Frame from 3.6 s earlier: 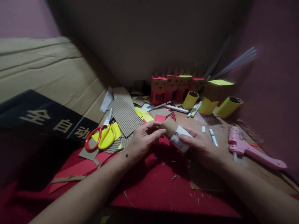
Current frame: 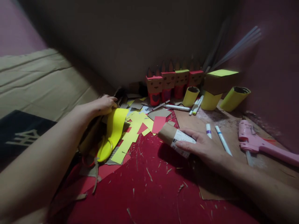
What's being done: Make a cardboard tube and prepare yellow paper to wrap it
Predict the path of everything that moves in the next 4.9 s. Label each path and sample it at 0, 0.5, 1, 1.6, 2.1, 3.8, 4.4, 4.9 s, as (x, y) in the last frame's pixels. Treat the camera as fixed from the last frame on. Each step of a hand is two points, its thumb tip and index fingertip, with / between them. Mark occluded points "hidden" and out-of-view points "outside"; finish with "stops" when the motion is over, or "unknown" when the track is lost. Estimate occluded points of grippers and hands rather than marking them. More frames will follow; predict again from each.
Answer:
cardboard tube with white label: (176, 139) (177, 137) (190, 124) (172, 143) (165, 148) (177, 131) (175, 132) (175, 132)
wide yellow paper strip: (114, 129) (115, 135) (154, 134) (168, 160) (169, 166) (177, 161) stops
stack of corrugated cardboard scraps: (96, 132) (102, 126) (109, 134) (109, 134) (109, 134) (106, 120) (104, 106) (109, 107)
left hand: (110, 109)/(115, 110) (119, 116)/(123, 113) (145, 108)/(148, 103) (159, 113)/(159, 114) (161, 132)/(162, 118) (130, 117)/(128, 114) (125, 111)/(123, 110) (126, 121)/(124, 108)
right hand: (175, 143)/(170, 134) (176, 139)/(172, 134) (195, 124)/(187, 120) (174, 153)/(170, 133) (175, 155)/(168, 140) (185, 135)/(183, 127) (185, 136)/(182, 127) (184, 136)/(180, 127)

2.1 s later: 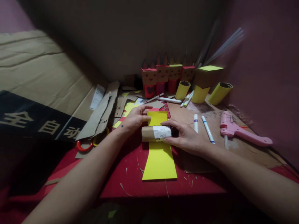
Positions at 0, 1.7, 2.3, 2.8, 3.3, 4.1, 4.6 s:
cardboard tube with white label: (156, 134) (167, 117) stops
wide yellow paper strip: (159, 149) (166, 143) stops
stack of corrugated cardboard scraps: (101, 113) (100, 109) (98, 95) (104, 96) (99, 96) (92, 96) (97, 112)
left hand: (153, 120)/(155, 108) (125, 108)/(123, 105) (120, 103)/(118, 102) (121, 112)/(119, 100) unknown
right hand: (165, 139)/(159, 127) (174, 120)/(172, 114) (173, 121)/(171, 114) (172, 121)/(170, 115) (172, 122)/(170, 115) (171, 122)/(168, 115) (174, 121)/(171, 114)

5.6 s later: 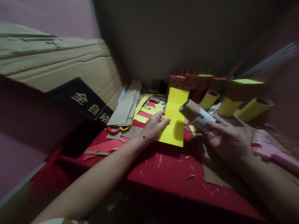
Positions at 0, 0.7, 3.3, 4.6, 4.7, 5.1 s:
cardboard tube with white label: (198, 116) (197, 118) (196, 119) (188, 123) (187, 123) (184, 125)
wide yellow paper strip: (174, 118) (168, 112) (130, 67) (183, 128) (182, 129) (180, 134)
left hand: (172, 120)/(171, 117) (167, 111)/(162, 107) (137, 91)/(125, 80) (187, 121)/(190, 117) (189, 123)/(192, 117) (190, 127)/(193, 120)
right hand: (206, 121)/(207, 113) (209, 122)/(205, 113) (209, 123)/(206, 114) (201, 128)/(199, 114) (201, 132)/(199, 112) (201, 127)/(195, 120)

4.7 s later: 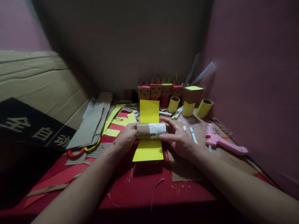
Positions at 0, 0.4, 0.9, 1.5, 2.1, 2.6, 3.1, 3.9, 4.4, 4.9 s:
cardboard tube with white label: (151, 131) (150, 134) (151, 137) (136, 121) (158, 131) (158, 133) (155, 140) (163, 138) (162, 141) (161, 142)
wide yellow paper strip: (149, 138) (148, 143) (151, 144) (163, 131) (162, 158) stops
red and yellow scissors: (85, 149) (85, 149) (85, 149) (85, 149) (85, 149) (85, 149) (85, 149) (85, 149) (90, 141) (88, 144)
left hand: (153, 131)/(157, 124) (154, 135)/(158, 128) (155, 137)/(159, 128) (139, 127)/(140, 125) (157, 140)/(155, 147) (159, 143)/(156, 121) (154, 150)/(158, 129) (78, 138)/(71, 140) (91, 137)/(88, 140) (85, 137)/(87, 137)
right hand: (162, 138)/(160, 120) (162, 134)/(158, 128) (162, 132)/(159, 130) (167, 125)/(166, 125) (157, 143)/(155, 124) (158, 144)/(156, 125) (156, 153)/(148, 129) (161, 135)/(159, 136) (160, 140)/(158, 138) (159, 142)/(158, 140)

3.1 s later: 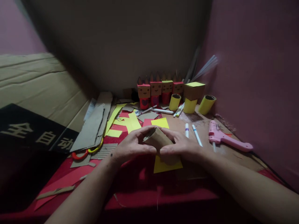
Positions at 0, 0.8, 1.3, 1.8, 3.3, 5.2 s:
cardboard tube with white label: (158, 140) (166, 137) (165, 140) (164, 142) (169, 140) (167, 143)
red and yellow scissors: (88, 151) (88, 151) (93, 143) (91, 146) hidden hidden
left hand: (158, 150)/(160, 129) (80, 141)/(74, 143) (94, 138)/(91, 142) (87, 140)/(90, 139) unknown
right hand: (160, 153)/(151, 129) (164, 135)/(162, 135) (163, 140)/(160, 138) (162, 142)/(160, 139) (172, 134)/(160, 134) (173, 144)/(159, 135)

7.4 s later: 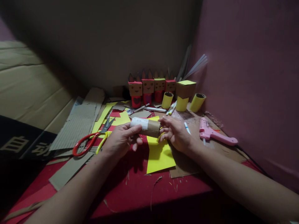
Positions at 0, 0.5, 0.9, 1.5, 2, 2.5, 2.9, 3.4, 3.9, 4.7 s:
cardboard tube with white label: (145, 128) (149, 128) (149, 130) (148, 130) (150, 126) (150, 126) (149, 128) (149, 132) (150, 134) (153, 138)
left hand: (143, 127)/(144, 128) (151, 133)/(150, 130) (152, 134)/(151, 131) (152, 135)/(150, 132) (152, 132)/(152, 131) (152, 137)/(150, 134) (153, 134)/(151, 142) (155, 139)/(155, 140) (155, 145)/(158, 144) (159, 144)/(158, 151)
right hand: (163, 118)/(159, 121) (155, 131)/(151, 128) (154, 131)/(152, 132) (152, 134)/(149, 129) (155, 131)/(153, 132) (157, 127)/(155, 126) (153, 132)/(158, 116) (153, 136)/(145, 128) (156, 142)/(149, 124) (154, 139)/(152, 134)

